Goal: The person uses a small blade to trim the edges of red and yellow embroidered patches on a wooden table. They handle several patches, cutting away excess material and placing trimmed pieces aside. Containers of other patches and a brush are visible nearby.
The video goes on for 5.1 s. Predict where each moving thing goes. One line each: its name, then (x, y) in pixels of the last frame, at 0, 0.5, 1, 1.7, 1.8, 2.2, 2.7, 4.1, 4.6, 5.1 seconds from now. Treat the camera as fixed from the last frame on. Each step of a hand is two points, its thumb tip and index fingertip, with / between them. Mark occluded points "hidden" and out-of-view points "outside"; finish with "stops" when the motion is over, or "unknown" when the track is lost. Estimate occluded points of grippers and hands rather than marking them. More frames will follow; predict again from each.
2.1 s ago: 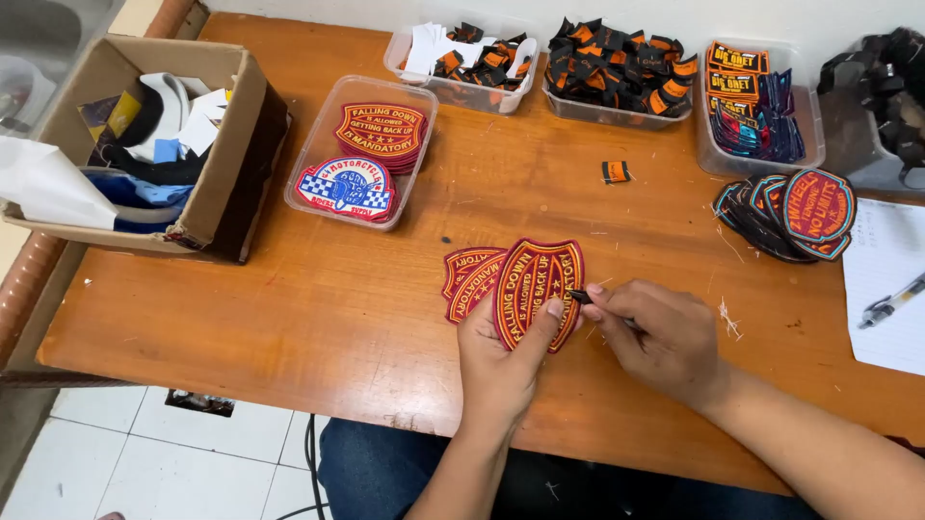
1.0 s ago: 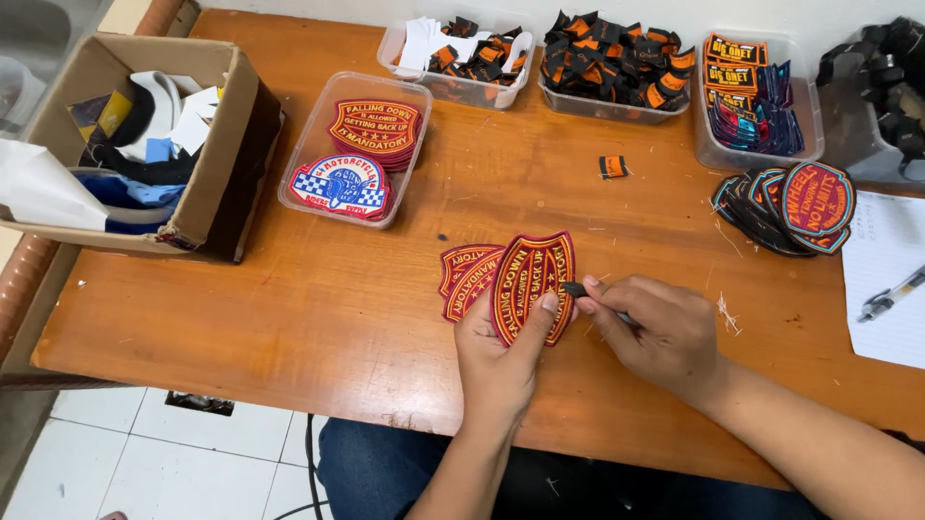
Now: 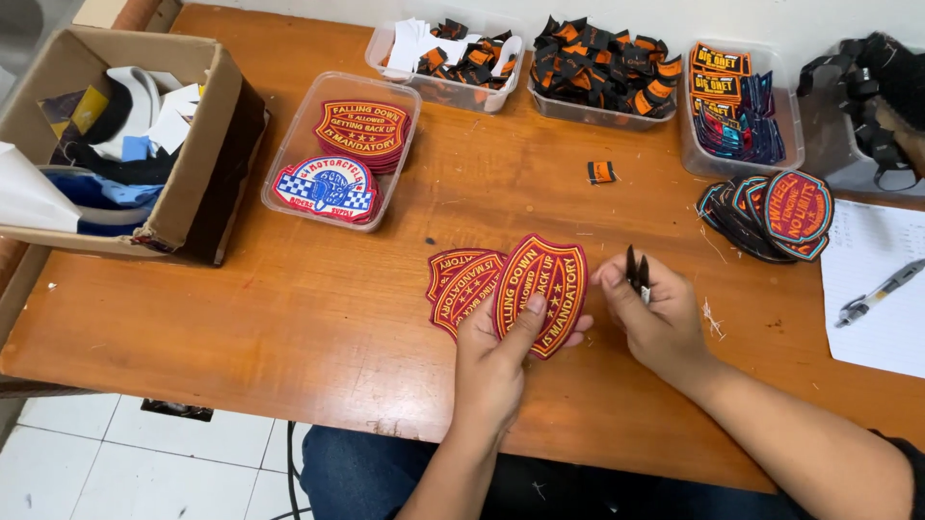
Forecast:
black thread snips: (637, 274) (606, 290) (585, 304) (578, 303) (578, 303) (582, 305) (589, 304) (579, 314) stops
left hand: (541, 297)/(557, 278) (532, 285)/(553, 293) (544, 285)/(555, 297) (550, 286)/(561, 318) (539, 297)/(556, 306) (540, 288)/(554, 307) (549, 282)/(562, 306) (541, 297)/(556, 317) (542, 297)/(559, 313) (541, 296)/(552, 309)
right hand: (607, 274)/(599, 285) (601, 302)/(583, 270) (575, 300)/(570, 277) (580, 298)/(569, 284) (569, 306)/(575, 293) (572, 303)/(569, 294) (573, 300)/(574, 290) (573, 320)/(581, 307) (581, 319)/(575, 309) (575, 323)/(576, 308)

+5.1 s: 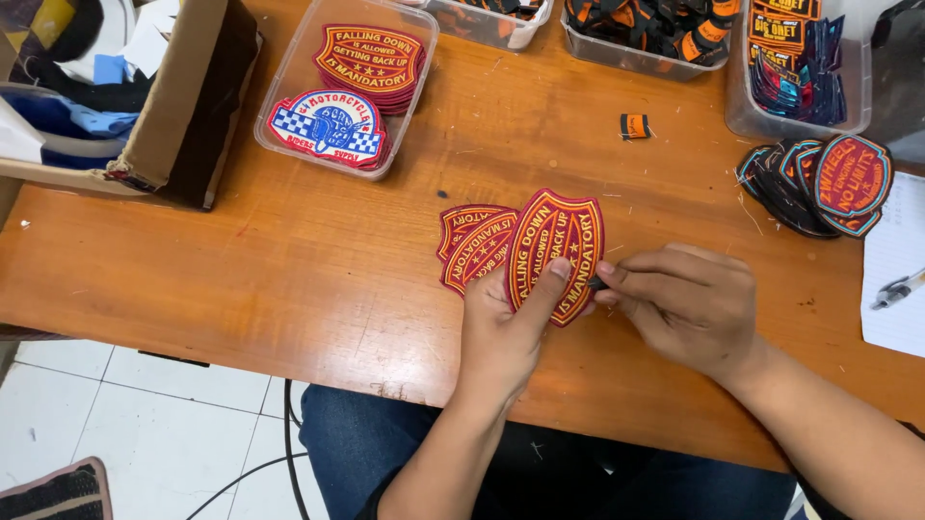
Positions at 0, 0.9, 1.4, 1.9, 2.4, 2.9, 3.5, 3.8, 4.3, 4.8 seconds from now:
black thread snips: (603, 285) (605, 281) (601, 277) (646, 270) (682, 259) (600, 282) (594, 279) stops
left hand: (563, 262)/(575, 276) (575, 247)/(587, 276) (579, 251)/(584, 292) (585, 245)/(592, 287) (575, 253)/(601, 276) (554, 254)/(572, 248) (554, 254)/(574, 258) (555, 254)/(573, 256) (556, 254)/(574, 263) (555, 235)/(568, 289)
right hand: (597, 292)/(600, 275) (593, 278)/(590, 285) (595, 272)/(593, 278) (618, 269)/(614, 255) (658, 239)/(641, 241) (592, 291)/(602, 262) (589, 289)/(600, 263) (592, 288)/(602, 264) (592, 289)/(601, 267) (599, 281)/(597, 264)

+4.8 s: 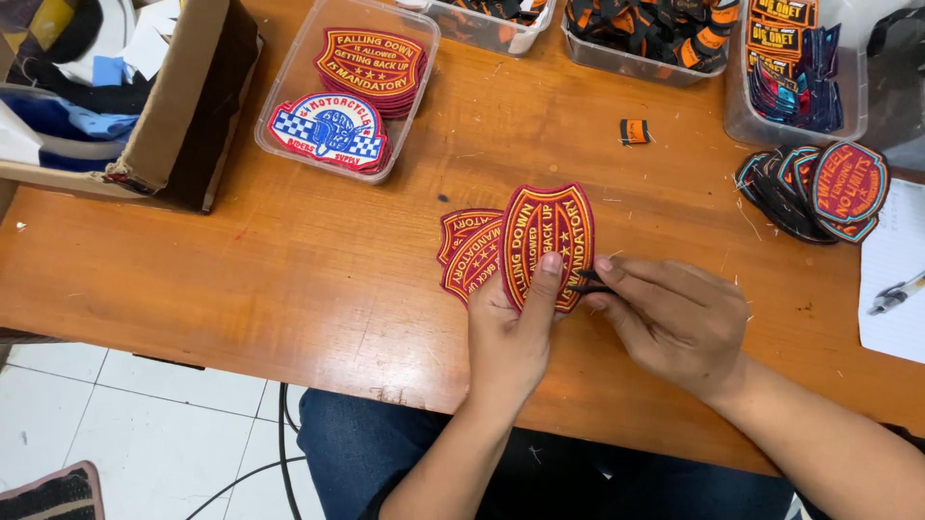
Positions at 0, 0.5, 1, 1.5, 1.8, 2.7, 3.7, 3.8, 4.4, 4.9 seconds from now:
red and yellow embroidered patch: (548, 250) (554, 253) (549, 254) (549, 251) (545, 249) (616, 136) (605, 158) (605, 154) (620, 172) (620, 172)
black thread snips: (591, 282) (591, 288) (588, 290) (584, 290) (582, 287) (692, 156) (664, 174) (665, 161) (688, 168) (690, 171)
left hand: (556, 237)/(568, 290) (558, 239)/(571, 290) (562, 234)/(582, 285) (557, 238)/(585, 274) (550, 244)/(581, 257) (599, 122)/(601, 162) (586, 194)/(602, 190) (584, 192)/(600, 189) (582, 173)/(596, 165) (575, 156)/(598, 171)
right hand: (599, 282)/(597, 265) (599, 282)/(594, 268) (600, 288)/(586, 282) (591, 290)/(585, 285) (588, 288)/(580, 285) (666, 133)/(649, 158) (629, 171)/(633, 168) (644, 161)/(632, 175) (641, 152)/(661, 128) (655, 143)/(658, 126)

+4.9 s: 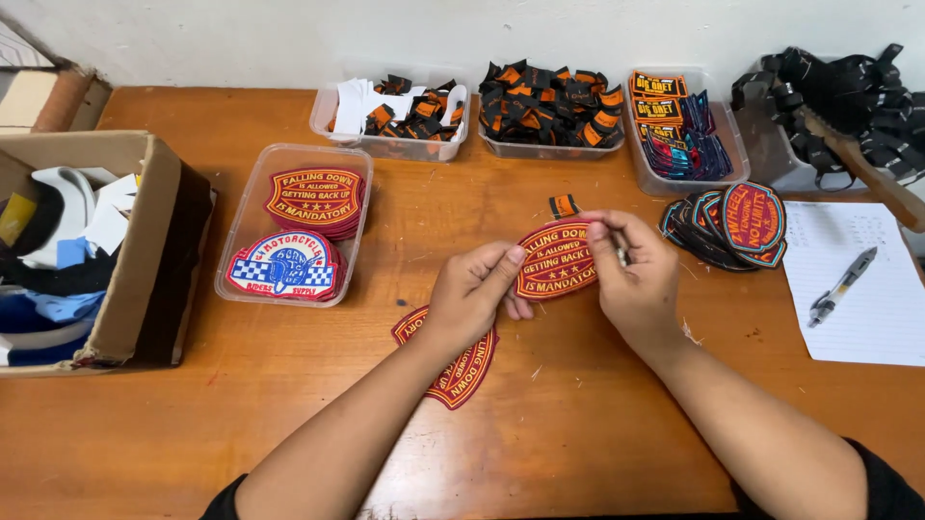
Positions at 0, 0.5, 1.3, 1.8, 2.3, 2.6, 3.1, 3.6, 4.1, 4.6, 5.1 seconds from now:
red and yellow embroidered patch: (561, 259) (528, 271) (493, 246) (491, 245) (490, 242) (471, 224) (460, 215) (456, 228) (496, 244) (505, 252) (531, 279)
black thread snips: (620, 248) (591, 251) hidden hidden hidden (587, 264) (585, 271) (604, 267) (597, 283) (589, 300) (581, 319)
wooden brush with black bristles: (848, 142) (848, 142) (853, 133) (712, 171) (564, 210) (472, 235) (466, 240) (474, 227) (682, 121) (699, 119) (701, 143)
left hand: (518, 252)/(542, 259) (526, 242)/(549, 237) (428, 214)/(509, 201) (424, 206)/(507, 187) (427, 205)/(509, 184) (414, 206)/(477, 176) (379, 202)/(465, 175) (359, 218)/(490, 188) (406, 206)/(534, 202) (456, 220)/(548, 208) (484, 243)/(563, 246)
right hand: (584, 230)/(582, 215) (576, 238)/(554, 222) (814, 200)/(872, 172) unknown

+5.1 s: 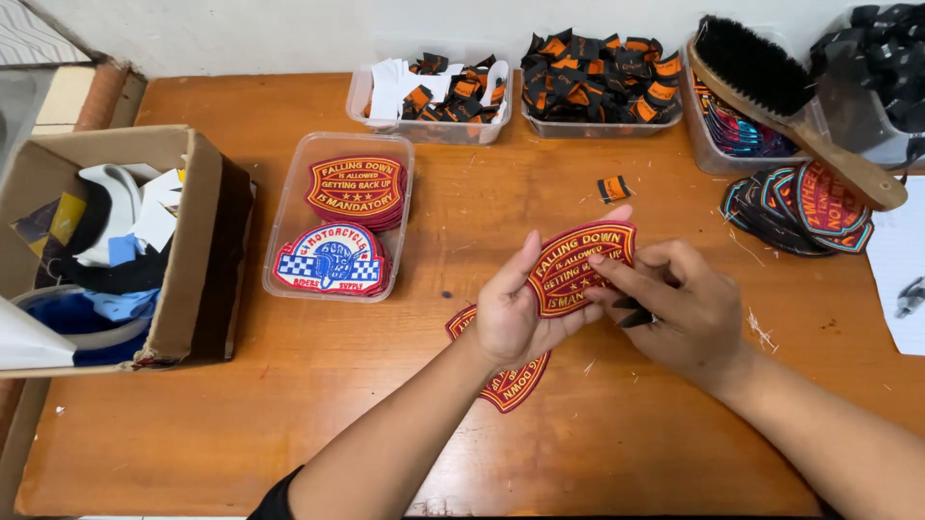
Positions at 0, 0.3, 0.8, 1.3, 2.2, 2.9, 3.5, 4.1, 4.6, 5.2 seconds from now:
red and yellow embroidered patch: (581, 269) (583, 269) (573, 261) (576, 262) (558, 257) (578, 281) (576, 281) (578, 282) (582, 293) (585, 291)
black thread snips: (636, 311) (651, 315) (632, 271) (634, 264) (647, 369) (625, 377) (634, 345) (600, 329) (588, 348) (585, 343)
left hand: (531, 231)/(615, 233) (528, 223)/(620, 231) (520, 218)/(613, 206) (523, 223)/(615, 215) (511, 235)/(585, 196) (530, 233)/(631, 222) (523, 231)/(633, 227) (547, 262)/(630, 219) (558, 284)/(639, 237) (555, 269)/(637, 239)
right hand: (599, 279)/(597, 264) (598, 295)/(603, 276) (626, 275)/(632, 249) (620, 270)/(622, 251) (584, 363)/(614, 355) (577, 401)/(560, 378) (591, 398)/(567, 291) (615, 337)/(577, 337) (588, 332)/(574, 360) (585, 324)/(573, 356)

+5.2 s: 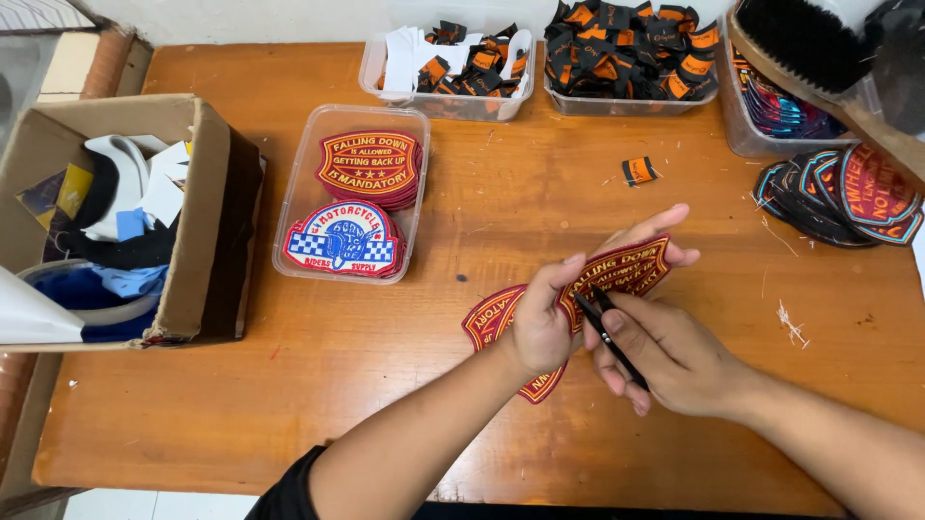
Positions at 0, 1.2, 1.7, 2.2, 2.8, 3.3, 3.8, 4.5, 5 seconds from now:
red and yellow embroidered patch: (613, 280) (609, 271) (601, 274) (606, 277) (592, 269) (592, 266) (592, 266) (603, 279) (610, 283)
black thread snips: (608, 334) (607, 325) (608, 324) (604, 325) (613, 310) (611, 309) (612, 308) (627, 307) (610, 308)
left hand: (582, 256)/(672, 226) (572, 263)/(642, 220) (555, 257)/(634, 213) (559, 259)/(640, 217) (556, 271)/(595, 201) (557, 268)/(595, 201) (560, 265)/(592, 202) (554, 277)/(644, 207) (557, 280)/(651, 215)
right hand: (609, 315)/(595, 347) (609, 304)/(598, 344) (606, 299)/(594, 344) (604, 303)/(595, 347) (600, 312)/(590, 315) (606, 303)/(584, 318) (599, 303)/(587, 316) (617, 309)/(604, 314) (599, 310)/(595, 310)

